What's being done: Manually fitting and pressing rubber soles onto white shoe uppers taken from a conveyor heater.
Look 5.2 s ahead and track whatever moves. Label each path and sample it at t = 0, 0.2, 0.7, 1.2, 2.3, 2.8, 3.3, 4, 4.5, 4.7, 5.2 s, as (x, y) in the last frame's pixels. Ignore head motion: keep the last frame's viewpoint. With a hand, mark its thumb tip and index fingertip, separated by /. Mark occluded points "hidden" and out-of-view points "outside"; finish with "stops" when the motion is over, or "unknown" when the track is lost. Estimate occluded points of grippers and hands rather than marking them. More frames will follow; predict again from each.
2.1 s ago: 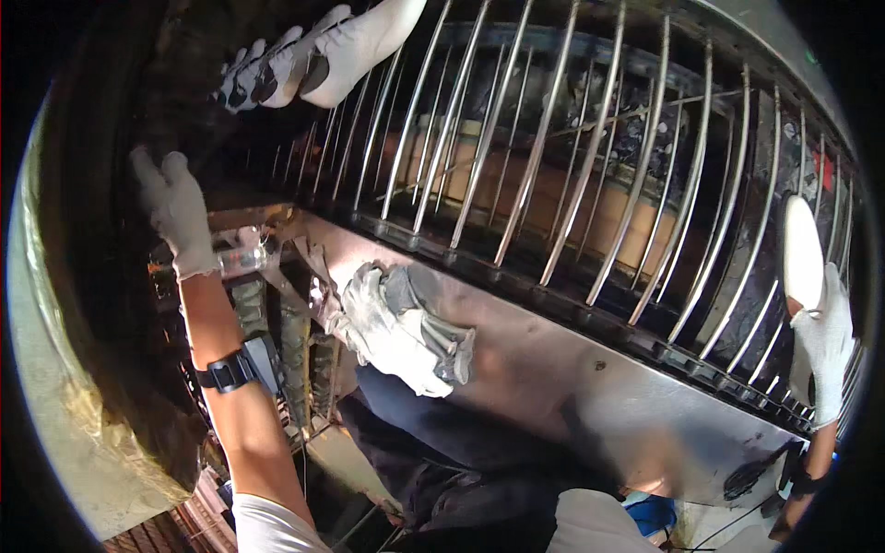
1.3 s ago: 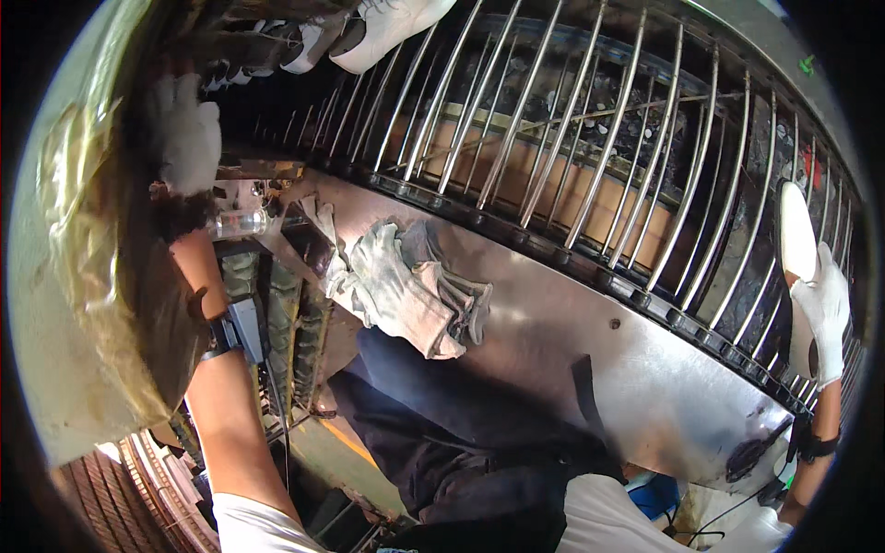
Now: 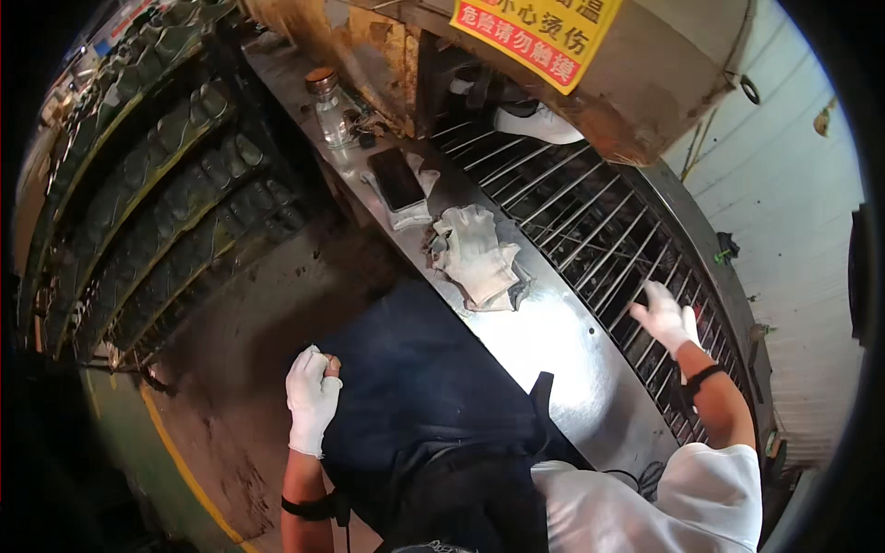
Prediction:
white lace-up shoe upper: (539, 124) (539, 124) (539, 124) (539, 124) (539, 124) (539, 124) (539, 124) (539, 124) (539, 124) (539, 124) (567, 145)
left hand: (332, 368)/(329, 372) (326, 365)/(325, 366) (279, 356)/(274, 340) (275, 350)/(262, 334) (320, 347)/(316, 346) (339, 354)/(326, 345) (340, 355)/(329, 341) (323, 347)/(324, 345) (325, 347)/(329, 339) (319, 361)/(317, 343) (324, 351)/(324, 342)
right hand: (635, 307)/(646, 282) (566, 306)/(577, 269) (538, 333)/(550, 285) (530, 342)/(547, 282) (547, 325)/(553, 282) (585, 310)/(588, 273) (604, 308)/(600, 279) (556, 324)/(560, 284) (551, 311)/(551, 274) (558, 216)/(572, 189) (561, 152)/(568, 127)

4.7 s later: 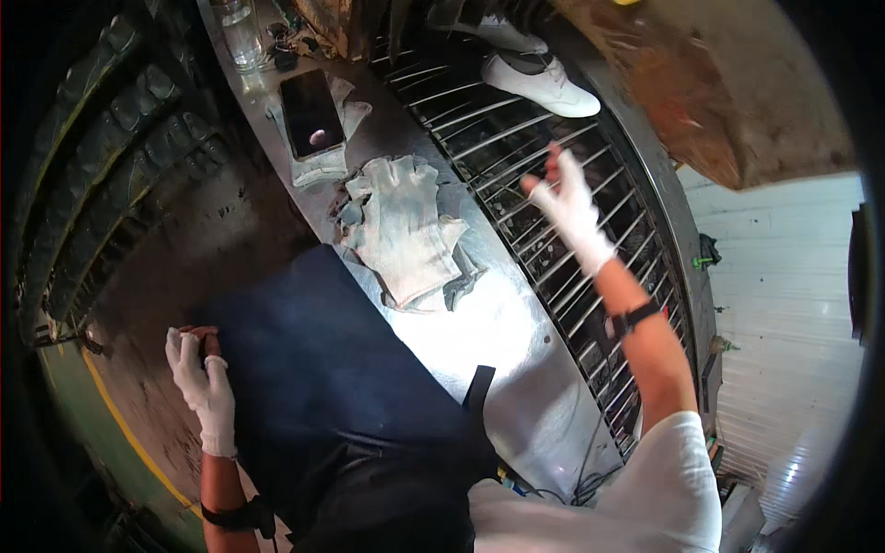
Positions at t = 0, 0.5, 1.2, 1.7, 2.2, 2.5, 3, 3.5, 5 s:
white lace-up shoe upper: (542, 86) (550, 92) (601, 269) (612, 294) stops
white lace-up shoe upper: (503, 35) (503, 35) (503, 35) (503, 35) (503, 35) (503, 35) (503, 35) (503, 35) (515, 330)
black rubber sole: hidden hidden hidden hidden hidden (475, 112) (541, 312) (326, 366) (322, 358)
left hand: (209, 360)/(205, 339) (209, 353)/(209, 340) (213, 352)/(212, 342) (214, 340)/(213, 338) (230, 347)/(222, 344) (230, 331)/(223, 327) (357, 399)/(311, 327) (327, 389)/(333, 371) (263, 376)/(311, 353)
right hand: (526, 185)/(551, 152) (542, 100)/(557, 73) (599, 271)/(618, 246) (573, 233)/(603, 194) (448, 79)/(452, 54) (477, 132)/(477, 130) (562, 298)/(550, 281) (487, 170)/(495, 140) (562, 338)/(545, 322)

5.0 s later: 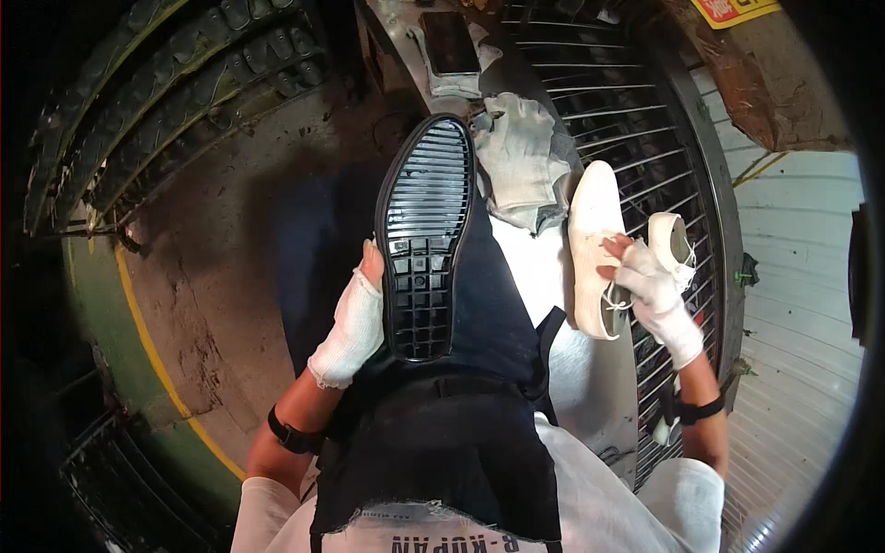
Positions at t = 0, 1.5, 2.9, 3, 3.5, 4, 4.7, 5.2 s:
white lace-up shoe upper: (596, 249) (577, 243) (578, 231) (581, 237) (579, 236) (584, 243) (580, 227) (582, 230)
black rubber sole: (423, 238) (413, 214) (415, 230) (419, 235) (279, 122) (286, 109) (292, 175) (411, 226)
left hand: (359, 243)/(410, 234) (379, 230)/(396, 201) (407, 259)/(409, 237) (408, 264)/(410, 236) (310, 215)/(278, 142) (303, 210)/(267, 141) (308, 225)/(323, 187) (407, 259)/(417, 253)
right hand: (626, 275)/(613, 258) (566, 261)/(601, 239) (562, 264)/(605, 243) (562, 264)/(605, 245) (577, 259)/(610, 234) (571, 264)/(610, 244) stops

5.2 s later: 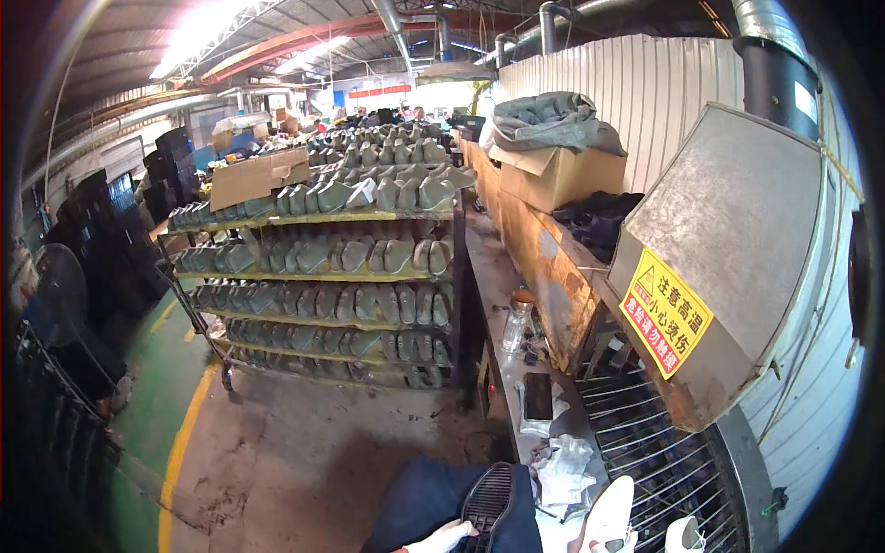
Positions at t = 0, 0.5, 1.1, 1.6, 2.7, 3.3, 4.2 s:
left hand: (476, 528)/(483, 526) (477, 527)/(482, 527) (472, 526)/(478, 531) (470, 527)/(478, 530) (471, 527)/(477, 533) (472, 529)/(480, 530) (463, 517)/(464, 498)

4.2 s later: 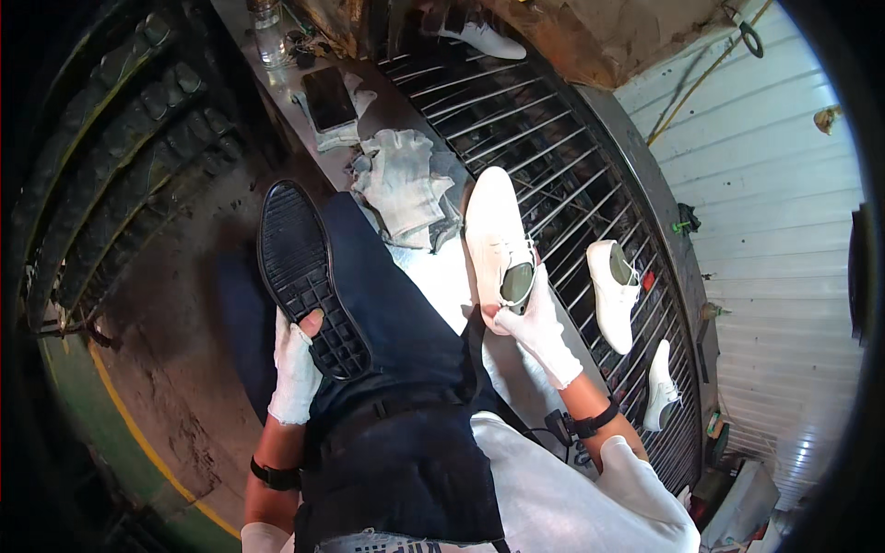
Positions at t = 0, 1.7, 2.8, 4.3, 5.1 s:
white lace-up shoe upper: (498, 249) (501, 239) (496, 229) (491, 253) (493, 260)
black rubber sole: (310, 279) (355, 286) (355, 267) (321, 282) (333, 284)
left hand: (313, 312)/(303, 281) (355, 303)/(360, 285) (350, 297)/(347, 282) (296, 292)/(311, 280) (326, 290)/(330, 273)
right hand: (491, 305)/(527, 249) (501, 258)/(524, 235) (505, 244)/(514, 239) (482, 276)/(513, 254) (614, 303)/(614, 285)

